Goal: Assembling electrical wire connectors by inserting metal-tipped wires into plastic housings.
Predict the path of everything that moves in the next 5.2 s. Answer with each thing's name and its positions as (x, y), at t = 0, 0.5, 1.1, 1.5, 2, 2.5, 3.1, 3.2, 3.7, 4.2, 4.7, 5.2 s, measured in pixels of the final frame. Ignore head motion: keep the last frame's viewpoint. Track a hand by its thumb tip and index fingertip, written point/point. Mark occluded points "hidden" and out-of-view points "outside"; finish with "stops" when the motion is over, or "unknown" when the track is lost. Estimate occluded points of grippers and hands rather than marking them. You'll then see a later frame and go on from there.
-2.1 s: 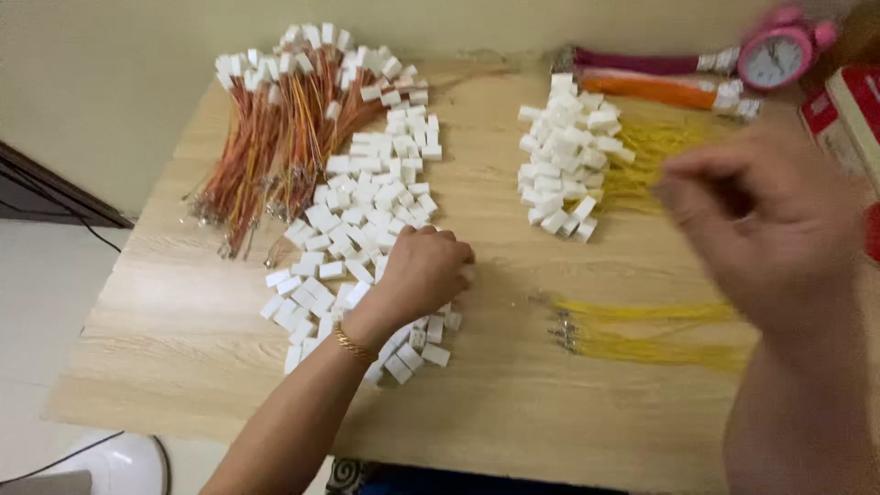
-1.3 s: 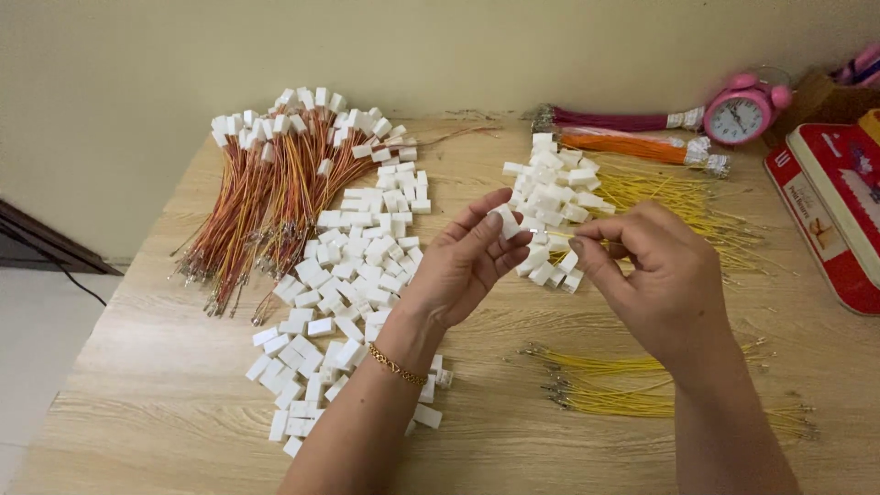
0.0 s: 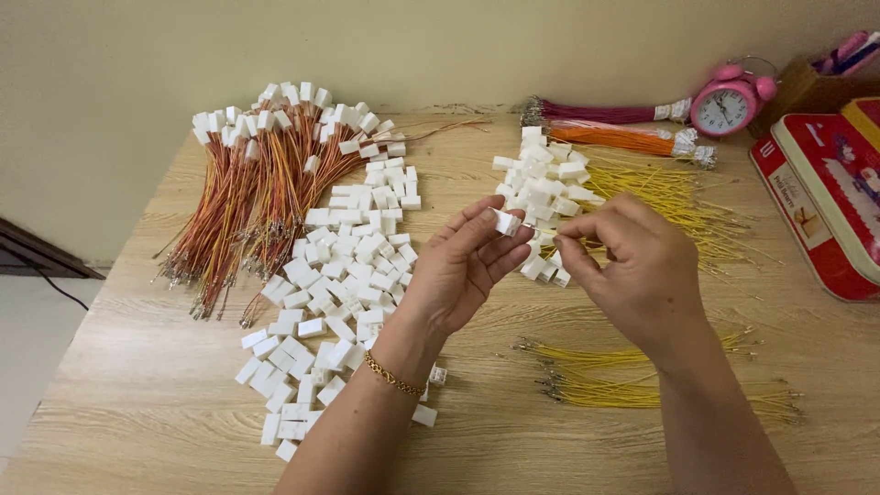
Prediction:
white plastic connector housing: (506, 223) (513, 231) (516, 231) (519, 233) (518, 237) (519, 234) (513, 227) (515, 229) stops
left hand: (487, 218)/(498, 199) (498, 224)/(508, 208) (504, 224)/(510, 208) (508, 227)/(510, 211) (507, 231)/(510, 214) (510, 229)/(510, 211) (495, 219)/(499, 208) (497, 220)/(504, 209) stops
right hand: (566, 241)/(566, 231) (568, 241)/(567, 240) (558, 249)/(558, 239) (550, 241)/(552, 248) (545, 240)/(548, 248) (548, 239)/(555, 247) (561, 239)/(562, 245) (561, 239)/(563, 245) (570, 240)/(569, 249) (574, 237)/(574, 252) (565, 240)/(566, 251) (567, 243)/(569, 254)

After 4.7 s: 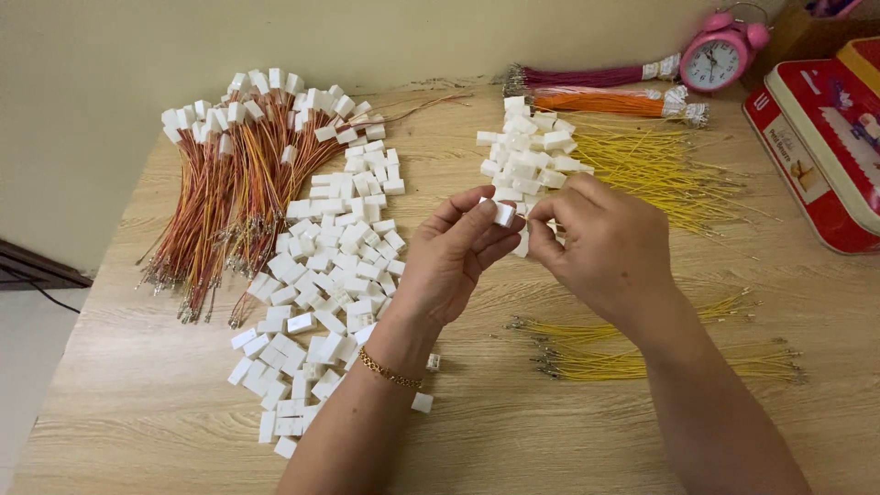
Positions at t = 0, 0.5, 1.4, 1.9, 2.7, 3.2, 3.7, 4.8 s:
right hand: (545, 214)/(546, 226) (547, 217)/(549, 229) (534, 214)/(540, 224) (530, 213)/(535, 223) (526, 214)/(531, 222) (528, 215)/(533, 220) (535, 219)/(537, 224) (523, 213)/(529, 223)

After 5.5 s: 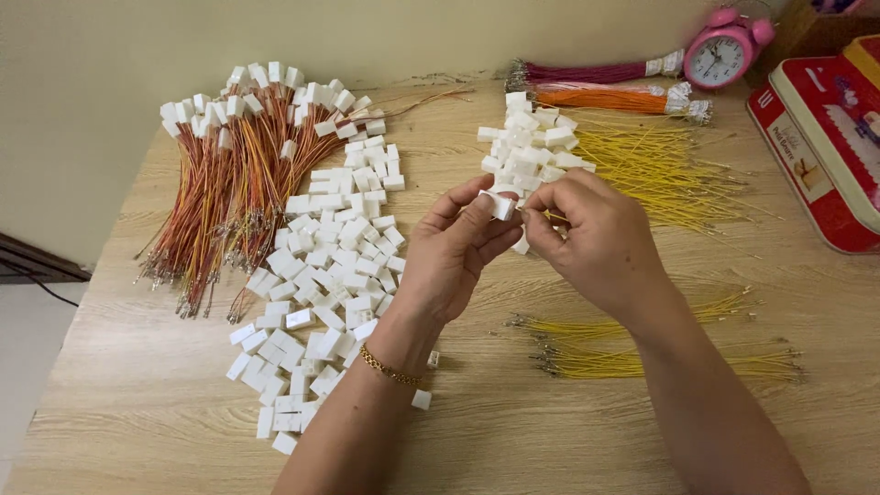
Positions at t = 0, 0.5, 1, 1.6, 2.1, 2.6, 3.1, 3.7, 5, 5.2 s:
left hand: (482, 200)/(487, 181) (484, 205)/(487, 182) (486, 203)/(488, 181) (498, 217)/(480, 171) (479, 202)/(485, 181) (485, 203)/(493, 190) (488, 206)/(493, 191) (474, 201)/(478, 185) (409, 267)/(410, 251) (425, 278)/(425, 251)
right hand: (525, 211)/(533, 219) (529, 206)/(534, 216) (528, 209)/(531, 213) (529, 208)/(531, 207) (529, 210)/(527, 210) (529, 210)/(527, 213) (525, 213)/(531, 216) (515, 209)/(516, 213) (535, 313)/(542, 310) (542, 312)/(545, 305)

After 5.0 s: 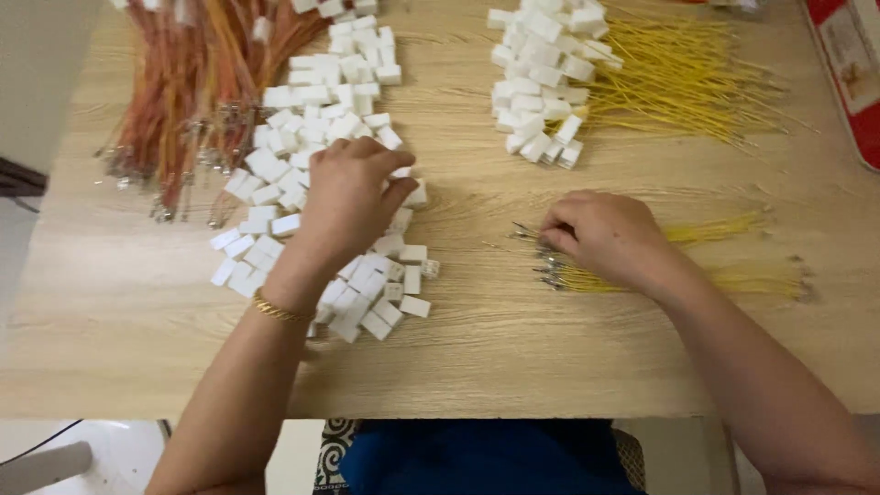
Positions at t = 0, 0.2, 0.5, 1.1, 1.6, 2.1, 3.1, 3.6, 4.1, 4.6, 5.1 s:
white plastic connector housing: hidden hidden (421, 186) (486, 74) (504, 77) (493, 81) (526, 104) (530, 113) (539, 119) (533, 118) (510, 127)
yellow metal-tipped wire: hidden hidden (543, 219) (574, 172) (632, 86) (644, 84) (627, 100) (620, 111) (612, 115) (604, 113) (584, 124)
left hand: (409, 184)/(410, 166) (426, 199)/(427, 167) (429, 204)/(423, 173) (485, 102)/(481, 42) (490, 94)/(512, 50) (464, 71)/(489, 55) (501, 108)/(523, 84) (506, 115)/(526, 87) (519, 123)/(534, 94) (516, 123)/(527, 99) (495, 126)/(507, 105)
right hand: (546, 240)/(553, 237) (553, 240)/(556, 232) (564, 232)/(567, 231) (711, 35)/(716, 35) (600, 89)/(594, 70) (608, 91)/(610, 78) (600, 107)/(605, 93) (598, 113)/(598, 107) (590, 119)/(595, 115) (578, 116)/(578, 115) (555, 120)/(559, 135)

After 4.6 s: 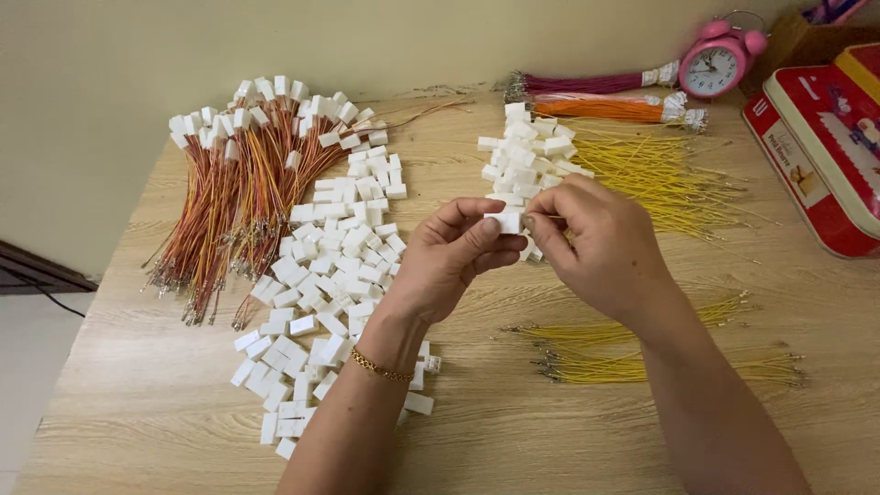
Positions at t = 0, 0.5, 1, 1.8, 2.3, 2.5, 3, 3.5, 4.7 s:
white plastic connector housing: (505, 223) (489, 229) (493, 224) (501, 160) hidden hidden hidden hidden hidden
yellow metal-tipped wire: (554, 220) (541, 228) (547, 221) (578, 150) hidden hidden hidden hidden hidden
yellow metal-tipped wire: hidden hidden hidden hidden hidden hidden (561, 321) hidden (521, 246)
left hand: (492, 227)/(499, 209) (477, 229)/(486, 212) (479, 223)/(486, 204) (495, 168)/(497, 148) (412, 204)/(417, 193) (409, 264)/(397, 249) (409, 274)/(400, 275) (408, 277)/(398, 274) (463, 248)/(476, 231)
right hand: (536, 222)/(535, 222) (519, 225)/(524, 236) (521, 229)/(519, 231) (546, 148)/(547, 141) (587, 157)/(595, 156) (595, 182)/(597, 176) (564, 319)/(568, 317) (613, 267)/(612, 263) (507, 255)/(503, 250)

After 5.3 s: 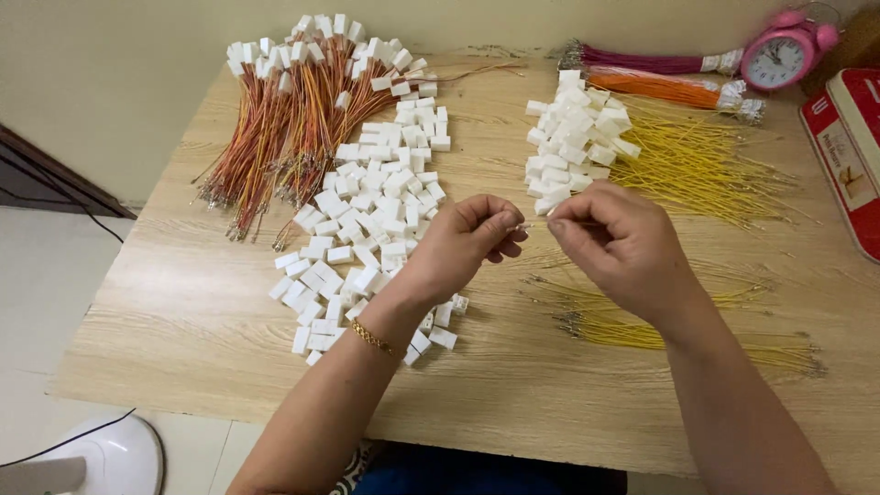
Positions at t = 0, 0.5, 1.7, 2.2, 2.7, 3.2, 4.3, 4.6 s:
white plastic connector housing: hidden hidden (510, 176) (513, 184) (519, 182) (536, 189) (582, 86) hidden
yellow metal-tipped wire: (575, 220) hidden (610, 189) (597, 198) (596, 197) (585, 199) (698, 140) hidden
left hand: (510, 212)/(515, 218) (427, 223)/(433, 212) (491, 165)/(510, 144) (494, 180)/(511, 155) (502, 180)/(513, 157) (520, 183)/(533, 162) (579, 118)/(588, 103) (543, 141)/(551, 106)
right hand: (556, 226)/(551, 227) (715, 125)/(712, 121) (581, 193)/(583, 179) (576, 204)/(582, 194) (579, 192)/(583, 192) (567, 189)/(572, 190) (685, 146)/(690, 128) (594, 240)/(590, 240)

